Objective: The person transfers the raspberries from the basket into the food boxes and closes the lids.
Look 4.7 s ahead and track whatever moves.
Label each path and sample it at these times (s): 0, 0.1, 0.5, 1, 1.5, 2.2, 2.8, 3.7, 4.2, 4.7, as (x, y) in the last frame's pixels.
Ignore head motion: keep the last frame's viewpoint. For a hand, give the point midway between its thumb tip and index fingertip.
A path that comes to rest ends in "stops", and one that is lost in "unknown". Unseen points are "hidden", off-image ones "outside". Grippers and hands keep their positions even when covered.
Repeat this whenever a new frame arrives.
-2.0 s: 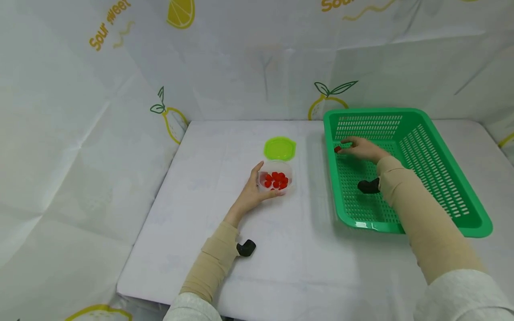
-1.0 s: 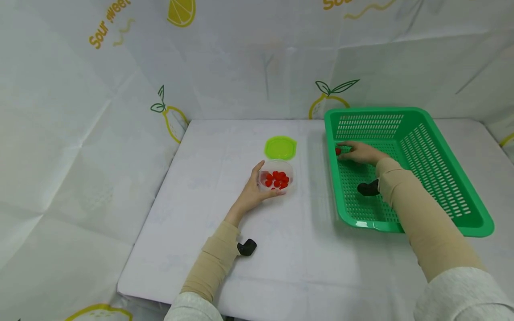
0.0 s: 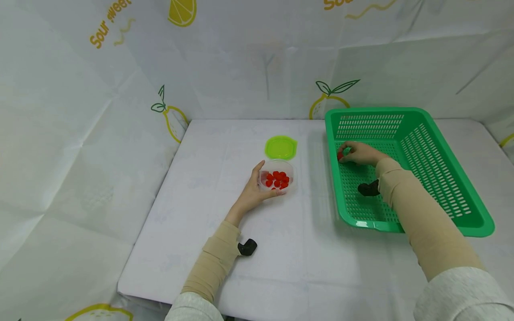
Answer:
red raspberry: (340, 156) (340, 156) (343, 157) (343, 153) (340, 146) (302, 153) (286, 161) (281, 173) hidden hidden
right hand: (345, 156) (346, 156) (350, 157) (349, 154) (345, 148) (308, 154) (292, 161) (288, 172) (286, 171) (287, 158)

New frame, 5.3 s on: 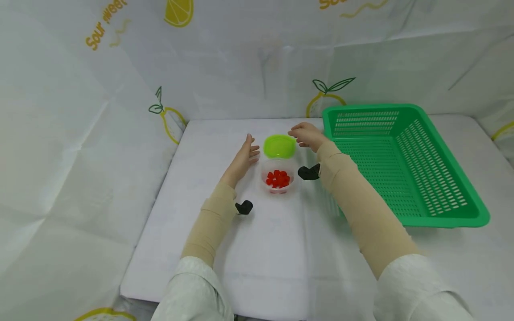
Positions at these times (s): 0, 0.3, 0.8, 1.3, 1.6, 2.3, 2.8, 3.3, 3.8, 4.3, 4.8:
lime green round lid: (279, 146) (279, 146) (279, 147) (278, 147) (276, 139) (276, 138) (278, 162) (280, 172) stops
left hand: (259, 136) (263, 138) (269, 145) (270, 146) (268, 139) (262, 141) (266, 164) (268, 173) stops
right hand: (297, 131) (303, 138) (303, 150) (300, 144) (300, 135) (301, 132) (302, 158) (302, 169) stops

